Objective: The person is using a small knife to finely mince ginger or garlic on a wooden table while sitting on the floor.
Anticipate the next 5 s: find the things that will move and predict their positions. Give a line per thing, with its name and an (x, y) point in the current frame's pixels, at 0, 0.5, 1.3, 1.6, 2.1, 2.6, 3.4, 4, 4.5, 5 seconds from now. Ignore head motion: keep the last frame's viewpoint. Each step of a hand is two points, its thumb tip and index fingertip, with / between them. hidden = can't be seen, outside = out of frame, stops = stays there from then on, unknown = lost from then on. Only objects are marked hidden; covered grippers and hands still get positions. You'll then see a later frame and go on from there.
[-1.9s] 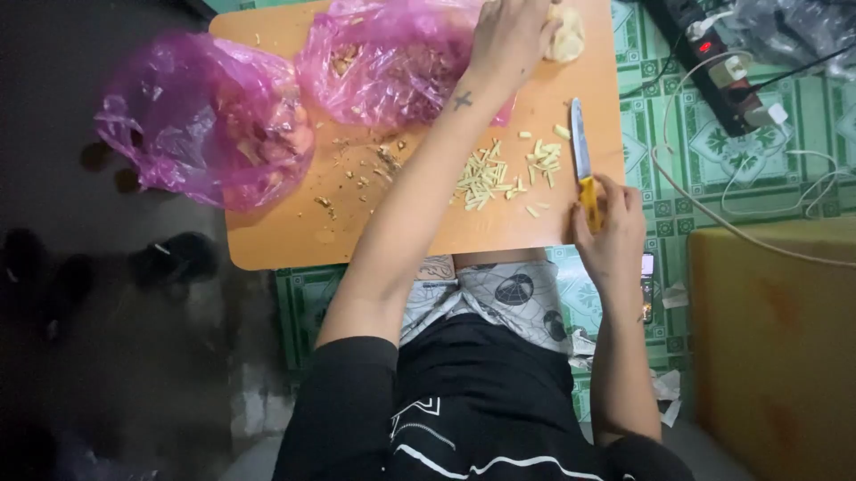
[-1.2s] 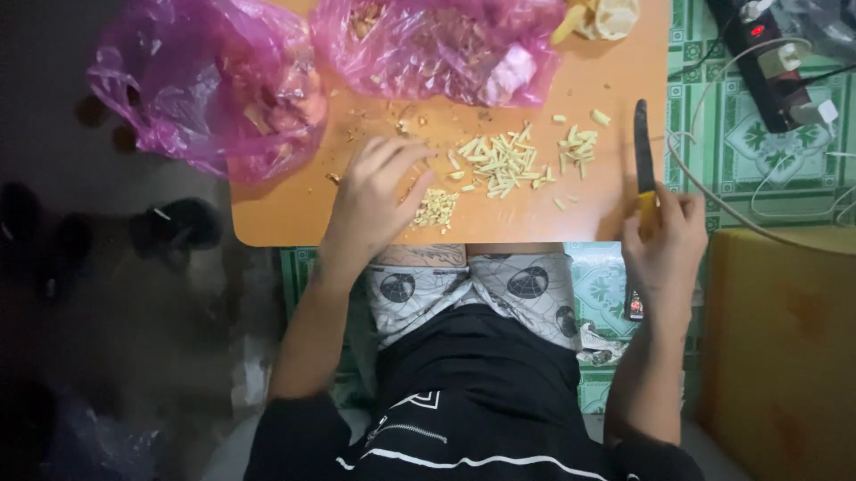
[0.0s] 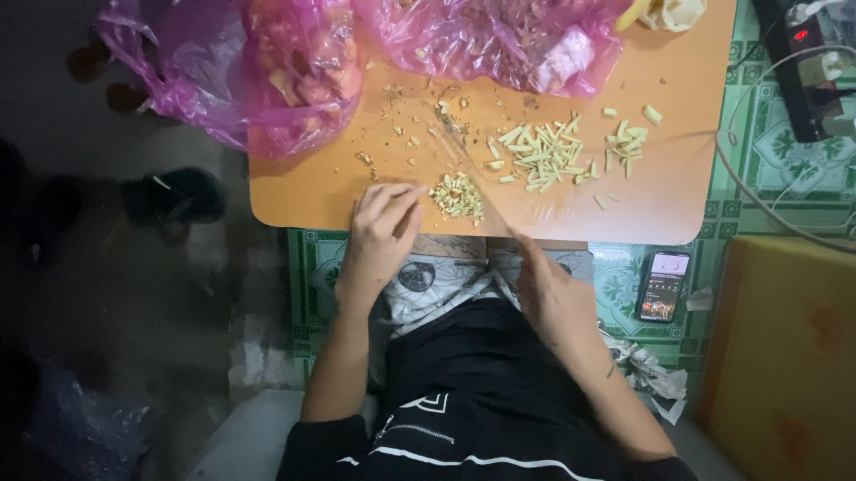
small knife with yellow handle: (508, 227) (510, 228) (535, 224) (542, 231) (548, 254) (554, 242) (580, 233) (586, 235) (587, 233) (617, 223)
left hand: (422, 205)/(429, 188) (449, 229)/(436, 174) (463, 218)/(448, 179) (473, 218)/(446, 165) (435, 205)/(421, 178) (396, 146)/(395, 138) (357, 173)/(361, 175) (445, 162)/(460, 160) (402, 124)/(399, 116) (490, 172)/(489, 163)
right hand: (528, 273)/(520, 230) (528, 267)/(519, 229) (553, 252)/(540, 222) (567, 265)/(554, 237) (581, 281)/(561, 260) (583, 269)/(569, 250) (603, 261)/(589, 222) (602, 259)/(593, 224) (603, 258)/(591, 221) (628, 246)/(623, 222)

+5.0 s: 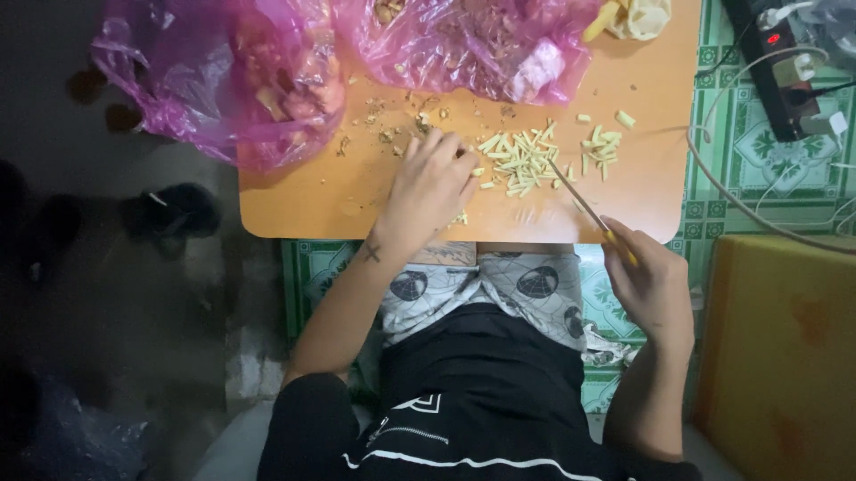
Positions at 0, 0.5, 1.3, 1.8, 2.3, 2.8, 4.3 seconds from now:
small knife with yellow handle: (598, 222) (591, 235) (523, 260) (512, 254) (511, 257) (514, 261) (509, 256)
small bunch of ginger sticks: (476, 171) (485, 190) (501, 224) stops
left hand: (473, 177)/(471, 168) (474, 200)/(471, 195) (495, 231)/(500, 228) stops
right hand: (610, 244)/(602, 220) (597, 272)/(602, 220) (532, 323)/(530, 263) (519, 321)/(520, 261) (517, 323)/(517, 264) (520, 325)/(521, 264) (516, 321)/(514, 261)

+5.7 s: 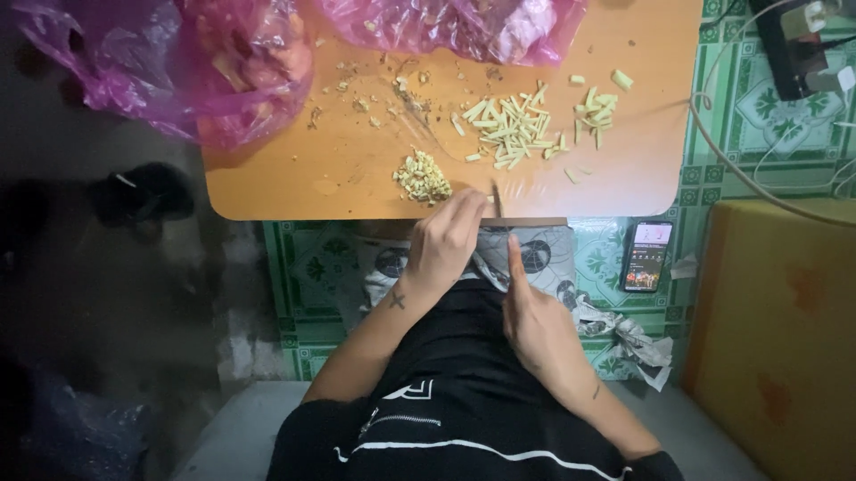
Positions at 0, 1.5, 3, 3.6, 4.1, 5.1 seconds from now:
right hand: (516, 300)/(517, 237) (516, 299)/(513, 235) (507, 293)/(505, 230) (513, 290)/(512, 227) (507, 288)/(506, 226) (523, 279)/(507, 223)

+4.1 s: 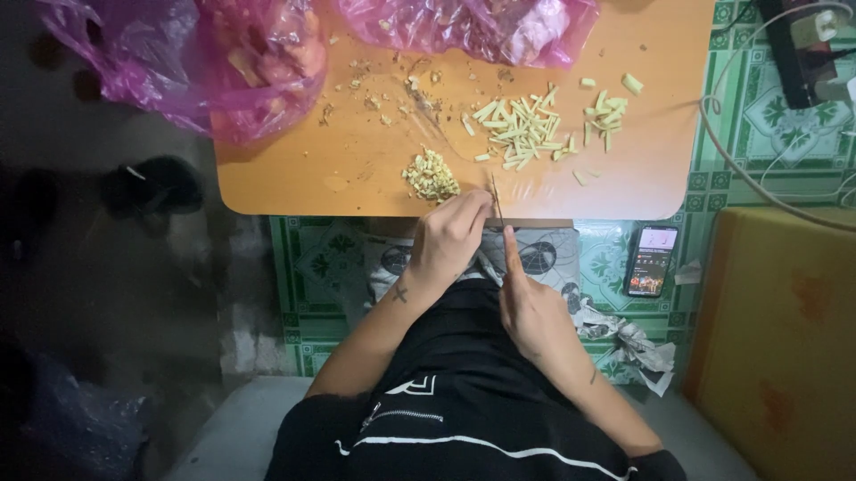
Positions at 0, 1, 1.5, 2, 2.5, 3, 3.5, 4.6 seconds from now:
small knife with yellow handle: (504, 226) (509, 221) (525, 237) (535, 234) (520, 227) (563, 218) (589, 211) (650, 130)
small bunch of ginger sticks: (491, 195) (495, 190) (480, 186) (467, 184) (467, 184) hidden hidden hidden
left hand: (488, 196)/(489, 207) (482, 192)/(491, 188) (469, 200)/(494, 186) (452, 192)/(459, 181) (455, 194)/(455, 174) (482, 181)/(484, 158) (510, 163)/(506, 160) (517, 159)/(511, 162)
right hand: (510, 289)/(510, 226) (526, 280)/(512, 224) (549, 281)/(524, 246) (552, 293)/(544, 243) (527, 278)/(523, 223) (561, 267)/(567, 211) (585, 258)/(589, 211) (637, 181)/(654, 135)

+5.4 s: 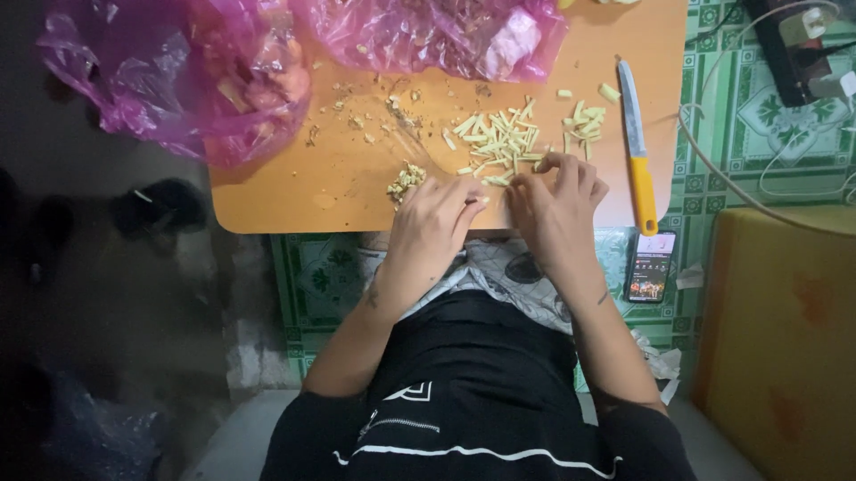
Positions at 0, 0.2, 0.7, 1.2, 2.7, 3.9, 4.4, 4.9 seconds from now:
bundle of thin ginger strips: (479, 199) (466, 208) (483, 214) (505, 205) (504, 205) hidden (512, 205) (507, 204)
left hand: (486, 203)/(483, 193) (470, 210)/(473, 207) (485, 225)/(477, 218) (503, 212)/(500, 200) (500, 207)/(495, 203) (486, 189)/(497, 176) (505, 205)/(510, 201) (501, 207)/(502, 198)
right hand: (509, 184)/(518, 185) (522, 185)/(531, 186) (513, 221)/(510, 212) (515, 217)/(513, 209) (518, 214)/(515, 200) (505, 193)/(500, 185) (522, 212)/(523, 202) (517, 217)/(518, 199)

